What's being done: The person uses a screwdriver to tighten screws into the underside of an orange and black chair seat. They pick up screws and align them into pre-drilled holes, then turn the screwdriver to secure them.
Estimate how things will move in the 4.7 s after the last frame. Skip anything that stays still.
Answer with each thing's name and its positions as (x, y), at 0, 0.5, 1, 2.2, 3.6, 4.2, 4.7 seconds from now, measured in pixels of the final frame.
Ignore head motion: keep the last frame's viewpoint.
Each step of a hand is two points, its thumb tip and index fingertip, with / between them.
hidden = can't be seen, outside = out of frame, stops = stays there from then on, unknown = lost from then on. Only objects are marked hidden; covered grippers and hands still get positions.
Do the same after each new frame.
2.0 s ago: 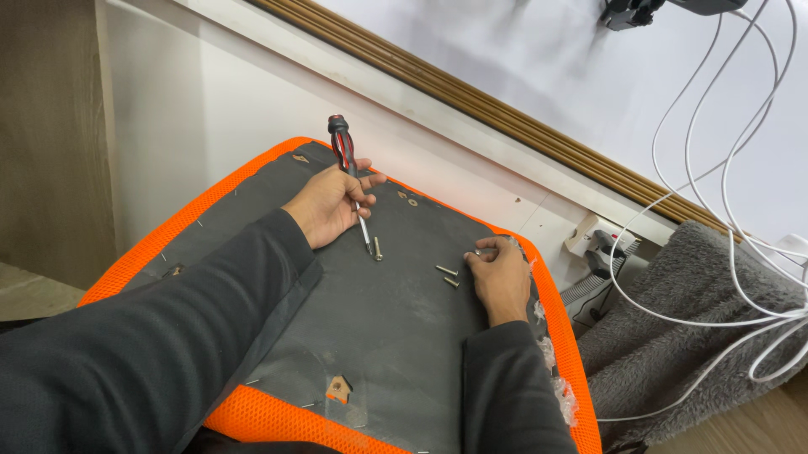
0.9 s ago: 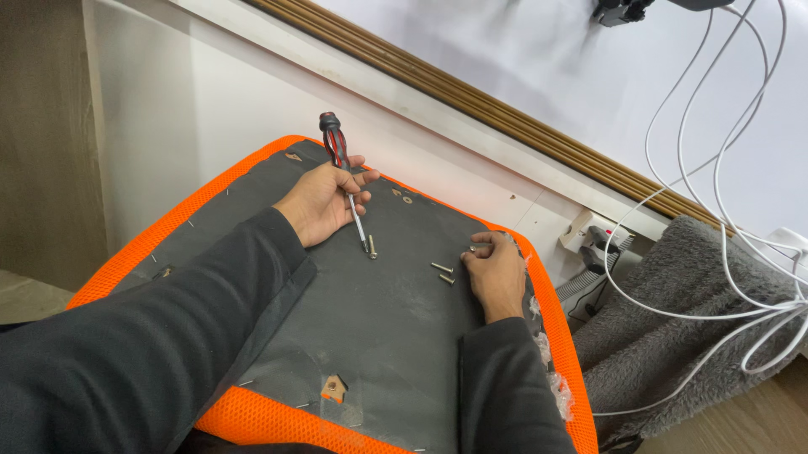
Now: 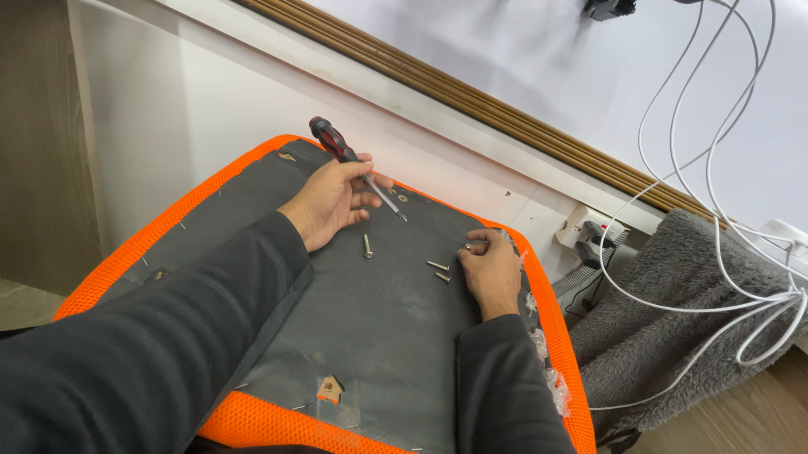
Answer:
red and black screwdriver: (347, 156) (371, 179) (384, 184) (411, 201) (402, 202) stops
left hand: (366, 166)/(371, 159) (386, 182)/(385, 194) (397, 192)/(401, 200) (427, 219)/(428, 207) (421, 211)/(422, 213) (421, 205)/(424, 217) (424, 205)/(418, 215)

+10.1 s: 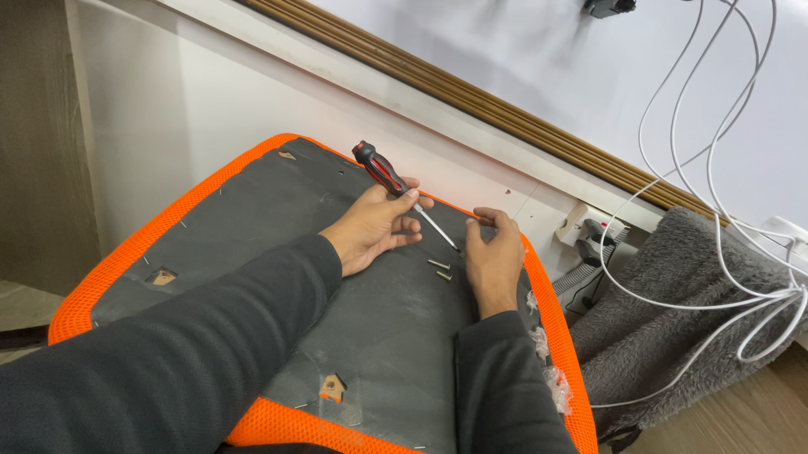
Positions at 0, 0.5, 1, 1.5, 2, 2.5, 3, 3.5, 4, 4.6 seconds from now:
red and black screwdriver: (398, 187) (406, 185) (433, 187) (547, 178) (525, 183) (512, 186) (519, 189) (512, 189) stops
left hand: (417, 190)/(419, 185) (427, 195)/(429, 181) (439, 208)/(432, 194) (447, 277)/(452, 253) (445, 281)/(442, 278) (434, 271)/(452, 257) (431, 270)/(449, 262) (429, 268)/(442, 258) (424, 259)/(433, 255) (424, 260)/(434, 256)
right hand: (471, 218)/(480, 210) (422, 216)/(434, 198) (432, 204)/(441, 184) (528, 185)/(536, 180) (508, 191)/(518, 184) (495, 193)/(508, 188) (492, 206)/(509, 190) (484, 206)/(506, 196) (486, 212)/(495, 204) (485, 212)/(491, 211)

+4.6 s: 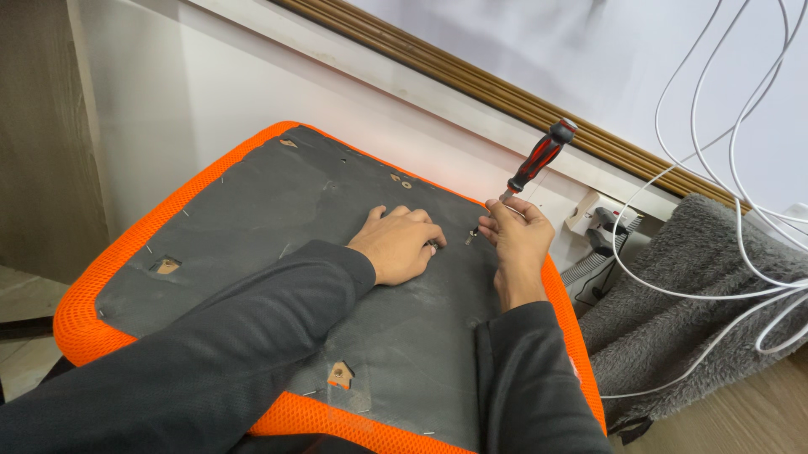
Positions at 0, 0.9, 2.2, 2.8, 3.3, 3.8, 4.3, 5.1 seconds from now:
red and black screwdriver: (520, 179) (522, 177) (499, 167) (495, 166) (508, 168) (532, 180) (527, 176) (516, 173)
left hand: (430, 250)/(441, 246) (430, 248)/(440, 245) (480, 228)/(470, 227) (473, 231)/(468, 232) (475, 232)/(468, 229) (473, 231)/(472, 229) (479, 234)/(467, 225) (474, 237)/(464, 233)
right hand: (493, 201)/(499, 201) (490, 203)/(494, 201) (478, 199)/(493, 200) (479, 185)/(504, 165) (496, 173)/(507, 166) (521, 175)/(524, 172) (509, 180)/(558, 156) (496, 175)/(559, 148)

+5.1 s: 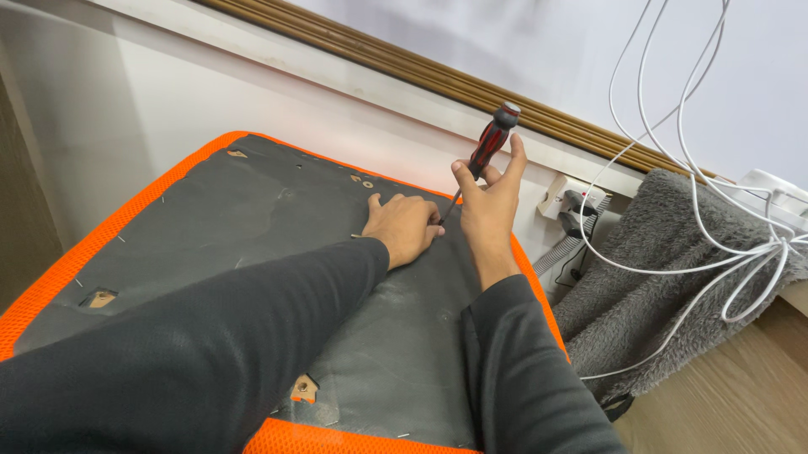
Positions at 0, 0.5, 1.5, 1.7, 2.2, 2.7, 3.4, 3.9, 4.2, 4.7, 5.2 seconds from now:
red and black screwdriver: (477, 163) (475, 159) (479, 162) (479, 164) (479, 162) (480, 165) (481, 166) (483, 169) (492, 168) (447, 190) (407, 199)
left hand: (442, 231)/(433, 228) (439, 229)/(433, 225) (440, 229)/(436, 226) (440, 230)/(438, 226) (439, 230)/(436, 226) (439, 231)/(434, 226) (439, 231)/(435, 225) (437, 232)/(435, 227) (437, 233)/(435, 230) (428, 228)/(433, 228) (415, 188)/(403, 179)
right hand: (457, 166)/(517, 134) (462, 167)/(492, 142) (465, 174)/(487, 156) (466, 170)/(485, 156) (470, 173)/(479, 164) (463, 174)/(476, 168) (476, 175)/(479, 169) (463, 176)/(478, 174) (475, 175)/(489, 176) (439, 201)/(447, 203) (400, 215)/(402, 212)

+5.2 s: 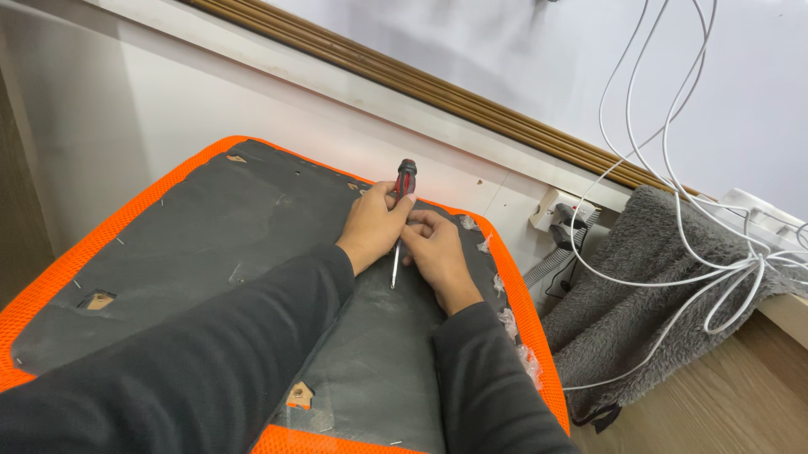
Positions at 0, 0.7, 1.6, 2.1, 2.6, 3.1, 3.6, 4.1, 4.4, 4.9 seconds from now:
red and black screwdriver: (403, 206) (380, 200) (386, 209) stops
left hand: (411, 196)/(399, 187) (384, 191)/(373, 172) (391, 200)/(378, 177) (392, 201)/(380, 180) stops
right hand: (396, 222)/(398, 219) (430, 242)/(435, 232) stops

